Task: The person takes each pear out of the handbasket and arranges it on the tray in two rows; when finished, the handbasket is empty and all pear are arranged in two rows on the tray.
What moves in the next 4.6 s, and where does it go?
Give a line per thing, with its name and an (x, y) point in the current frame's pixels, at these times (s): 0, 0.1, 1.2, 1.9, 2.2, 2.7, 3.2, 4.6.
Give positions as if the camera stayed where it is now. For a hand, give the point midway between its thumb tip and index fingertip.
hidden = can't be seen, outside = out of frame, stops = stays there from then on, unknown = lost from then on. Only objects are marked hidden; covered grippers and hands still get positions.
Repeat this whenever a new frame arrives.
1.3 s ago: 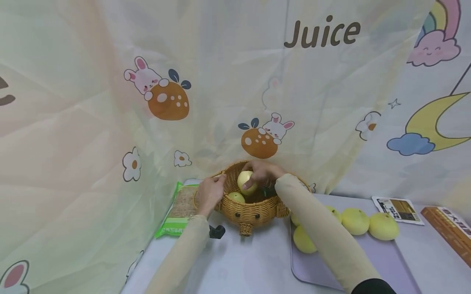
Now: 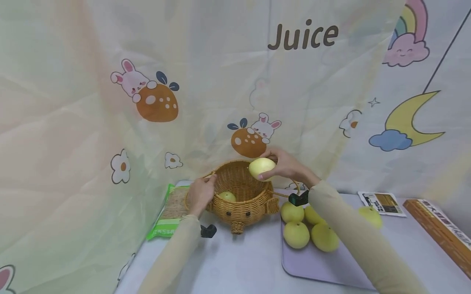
yellow pear: (262, 169) (268, 169) (326, 186) (352, 211) (360, 223) (358, 235) (354, 239) (352, 237)
right hand: (261, 169) (265, 169) (324, 187) (349, 208) (354, 220) (354, 234) (353, 238) (303, 179)

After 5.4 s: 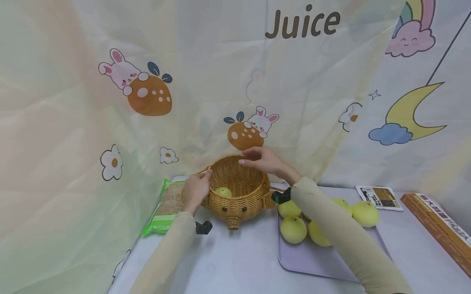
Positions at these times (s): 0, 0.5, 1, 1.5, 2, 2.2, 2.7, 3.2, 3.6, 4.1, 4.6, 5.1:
yellow pear: (222, 194) (222, 194) (222, 194) (222, 194) (222, 192) (222, 192) (223, 182) (245, 170) (272, 169) (319, 182) (362, 205) (389, 228)
right hand: (243, 158) (227, 161) (223, 175) (223, 190) (223, 194) (222, 194) (222, 183) (243, 169) (271, 165) (316, 178) (361, 198) (392, 222)

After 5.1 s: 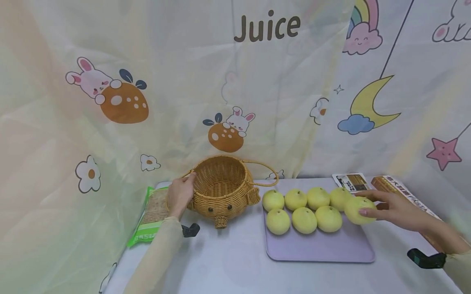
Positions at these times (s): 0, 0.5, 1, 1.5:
yellow pear: (360, 210) (357, 218) (352, 220) (352, 220)
right hand: (362, 204) (359, 213) (357, 213) (361, 214)

